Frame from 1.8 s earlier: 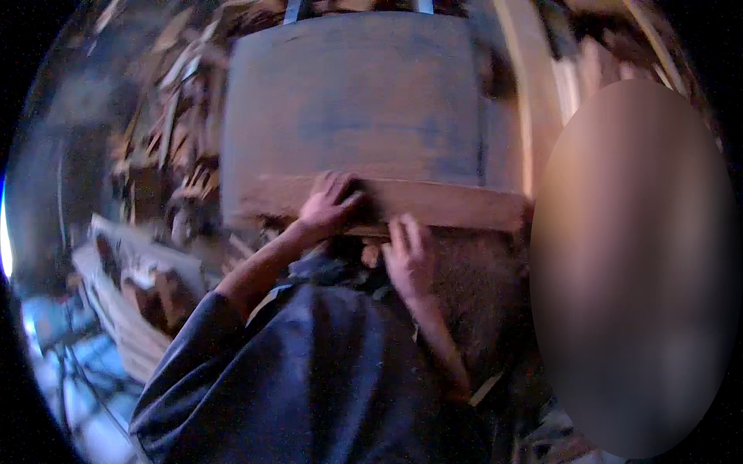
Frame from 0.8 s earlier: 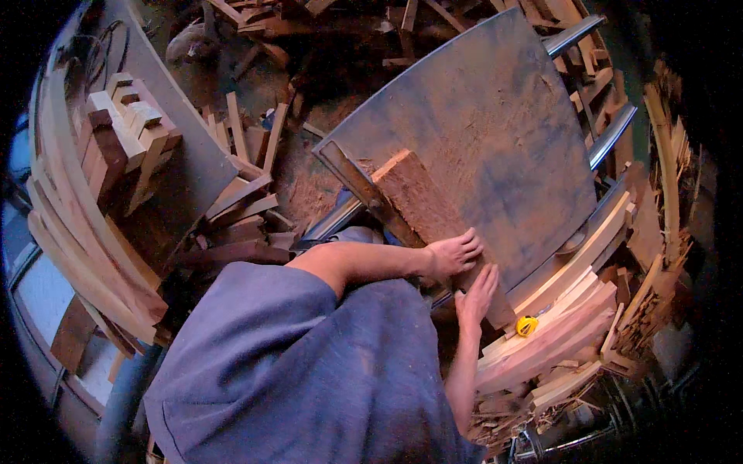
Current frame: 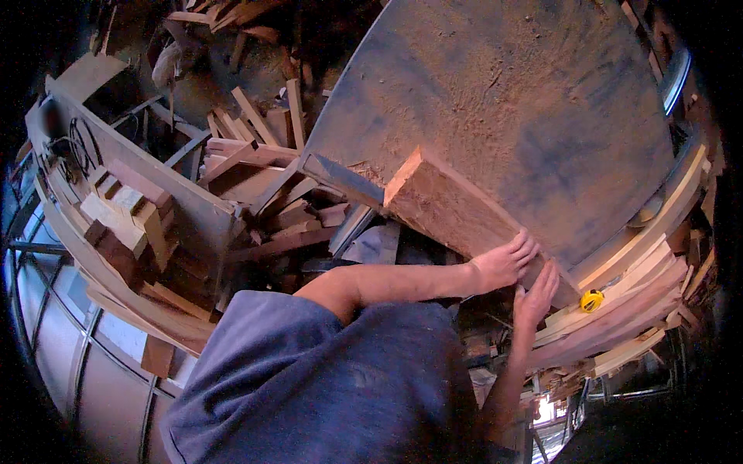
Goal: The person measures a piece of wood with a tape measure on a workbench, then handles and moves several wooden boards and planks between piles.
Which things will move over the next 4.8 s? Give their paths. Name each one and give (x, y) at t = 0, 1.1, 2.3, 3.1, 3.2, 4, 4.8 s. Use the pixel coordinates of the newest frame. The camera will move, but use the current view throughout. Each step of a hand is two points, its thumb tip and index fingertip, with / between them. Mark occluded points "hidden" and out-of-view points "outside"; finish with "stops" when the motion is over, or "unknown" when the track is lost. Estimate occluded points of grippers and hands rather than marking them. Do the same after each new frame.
rough reddish-brown plank: (482, 230) (481, 223) (512, 238) (544, 195) (544, 194) (576, 165) (584, 152)
metal sliding saw table: (511, 122) (511, 122) (560, 113) (583, 69) (583, 69) (602, 43) (609, 34)
left hand: (514, 275)/(525, 260) (509, 270)/(521, 256) (487, 230)/(512, 222) (500, 189)/(535, 180) (502, 188)/(536, 178) (533, 159)/(569, 146) (540, 144)/(577, 131)
right hand: (524, 288)/(552, 261) (523, 285)/(550, 258) (522, 246)/(544, 237) (545, 204)/(570, 196) (547, 202)/(571, 194) (577, 168)/(599, 161) (580, 163)/(599, 153)

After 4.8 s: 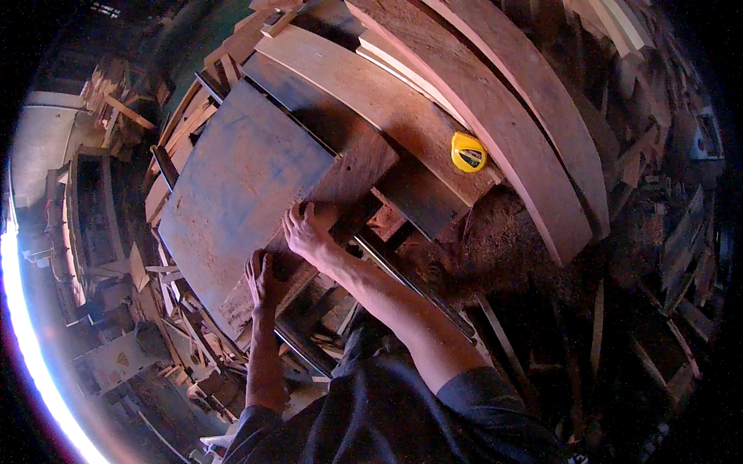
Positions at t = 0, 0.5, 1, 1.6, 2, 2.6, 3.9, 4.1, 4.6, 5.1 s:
rough reddish-brown plank: (296, 232) (297, 231) (296, 227) (284, 212) (272, 201) (282, 222) (343, 292) (342, 289) (337, 278) (337, 278)
yellow tape measure: (467, 152) (467, 152) (467, 152) (467, 152) (467, 152) (467, 152) (461, 151) (455, 177) (357, 379) (339, 362)
metal sliding saw table: (238, 191) (237, 192) (240, 190) (234, 179) (226, 171) (232, 183) (280, 245) (275, 233) stops
left hand: (292, 273)/(272, 255) (291, 273)/(272, 256) (294, 262)/(271, 246) (278, 243)/(256, 228) (266, 226)/(244, 212) (276, 241)/(260, 228) (338, 303)/(328, 289) (339, 301)/(331, 283) (385, 332)/(392, 328) (265, 351)/(263, 348)
right hand: (300, 238)/(291, 219) (300, 237)/(290, 219) (302, 227)/(289, 208) (287, 205)/(273, 189) (276, 188)/(264, 175) (297, 202)/(284, 189) (466, 145)/(473, 130) (457, 171)/(463, 153) (390, 347)/(389, 323) (452, 258)/(423, 241)

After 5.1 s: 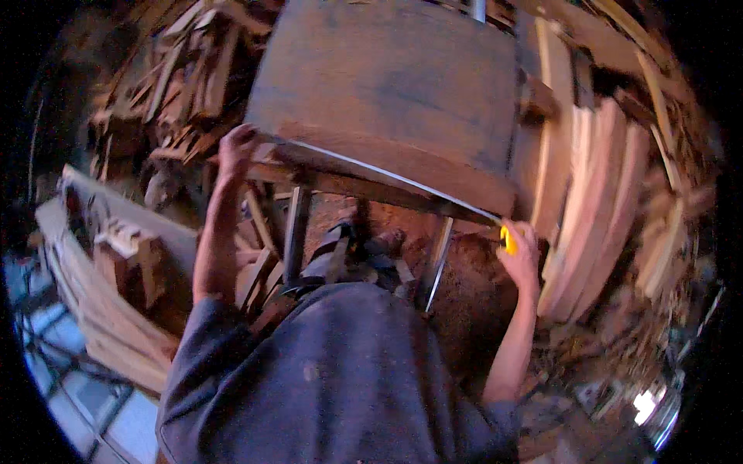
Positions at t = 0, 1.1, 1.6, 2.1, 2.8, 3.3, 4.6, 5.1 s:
rough reddish-brown plank: (395, 166) (395, 166) (404, 157) (396, 157) (410, 154) (429, 141) (470, 130) (573, 207)
yellow tape measure: (509, 239) (512, 235) (494, 262) (551, 216) (556, 226) stops
left hand: (269, 138)/(267, 133) (265, 127)/(263, 124) (397, 192)/(400, 162) (362, 194)/(368, 157) (388, 181)/(410, 142) (313, 209)/(357, 155) (507, 170)/(512, 126) (516, 250)/(513, 264)
right hand: (505, 252)/(507, 223) (498, 242)/(502, 216) (477, 259)/(499, 247) (529, 221)/(550, 215) (431, 274)/(442, 269) (374, 269)/(386, 207) (463, 334)/(491, 320) (493, 354)/(526, 341)

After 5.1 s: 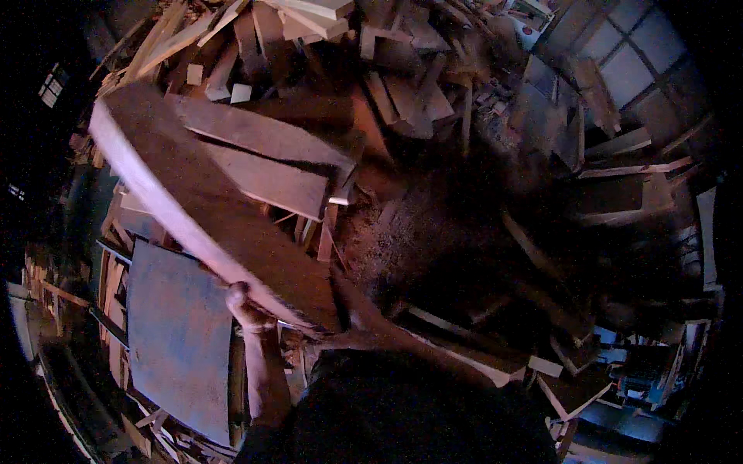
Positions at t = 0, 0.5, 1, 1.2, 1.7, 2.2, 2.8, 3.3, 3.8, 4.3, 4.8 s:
rough reddish-brown plank: (209, 215) (434, 176) (428, 138) (377, 21) hidden hidden hidden hidden hidden hidden hidden
small wooden offcut block: (160, 239) (160, 239) (160, 239) (160, 239) (160, 239) (160, 239) (160, 239) (75, 271) hidden hidden hidden
thick pinkish plank: (267, 136) (267, 136) (267, 136) (267, 136) (267, 136) (267, 136) (267, 136) (267, 136) (267, 136) (225, 122) (258, 137)
left hand: (234, 297)/(262, 282) (339, 279)/(338, 262) (320, 339)/(313, 326) (323, 342)/(315, 333) (340, 334)/(333, 331) (249, 363)/(247, 363) (232, 357)/(229, 358) (231, 355)/(230, 356) (228, 354)/(229, 356) (235, 360)/(233, 360) (234, 366)/(233, 367)
right hand: (311, 335)/(323, 266) (444, 285)/(470, 250) (451, 190)/(459, 177) (419, 55)/(428, 53) (321, 142)/(318, 123) (227, 177)/(211, 162) (188, 219)/(162, 215) (92, 269)/(89, 254) (242, 146)/(256, 112) (254, 146)/(269, 105) (260, 129)/(267, 123)

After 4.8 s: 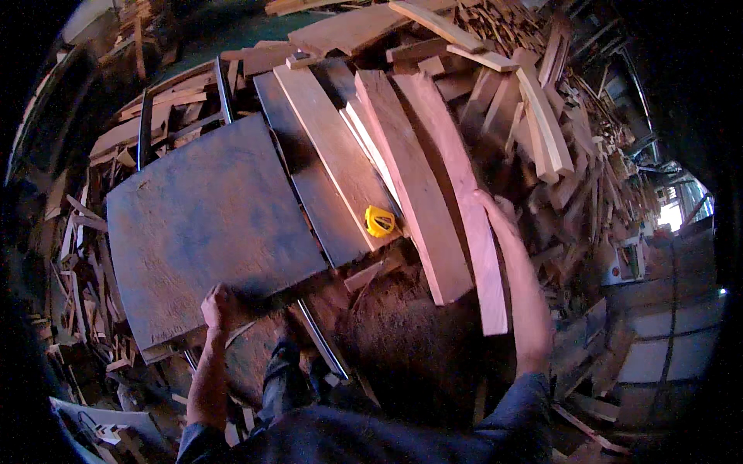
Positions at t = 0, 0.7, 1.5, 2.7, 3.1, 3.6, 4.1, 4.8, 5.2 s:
thick pinkish plank: (464, 191) (414, 281) (234, 286) (164, 304) (172, 283) (209, 294) (242, 287) (226, 276) (222, 279)
left hand: (228, 292)/(225, 290) (354, 260)/(413, 258) (159, 268)/(180, 235) (123, 278)/(128, 249) (120, 276)/(133, 254) (171, 291)/(182, 291) (210, 330)/(188, 312) (194, 306)/(183, 270) (197, 291)/(190, 265)
right hand: (476, 194)/(478, 191) (474, 334)/(444, 333) (361, 349)/(361, 321) (247, 367)/(268, 315) (250, 328)/(277, 266) (332, 254)/(345, 243) (360, 229)/(358, 226) (321, 232)/(328, 220) (251, 287)/(235, 252)

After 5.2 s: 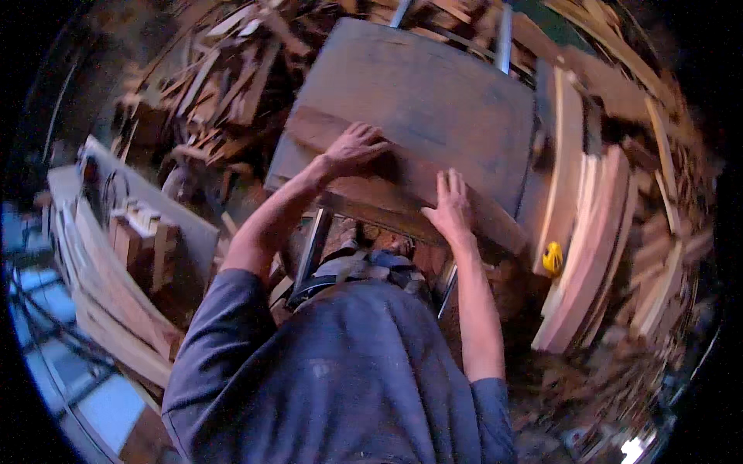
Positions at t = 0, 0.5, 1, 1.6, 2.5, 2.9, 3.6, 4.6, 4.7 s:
thick pinkish plank: (406, 180) (402, 177) (431, 188) (433, 178) (404, 199) (410, 213) (410, 233) (428, 190) (423, 203)
left hand: (372, 169)/(391, 145) (409, 174)/(425, 169) (436, 251)/(444, 245) (282, 174)/(284, 173) (417, 199)/(430, 193) (428, 218)/(436, 209) (429, 230)/(438, 214) (445, 190)/(446, 186) (445, 197)/(446, 192)
right hand: (430, 211)/(446, 174) (469, 218)/(471, 181) (494, 227)/(497, 189) (493, 214)/(496, 174) (468, 237)/(470, 197) (476, 253)/(481, 213) (482, 266)/(490, 223) (498, 237)/(508, 199) (501, 241)/(508, 202)

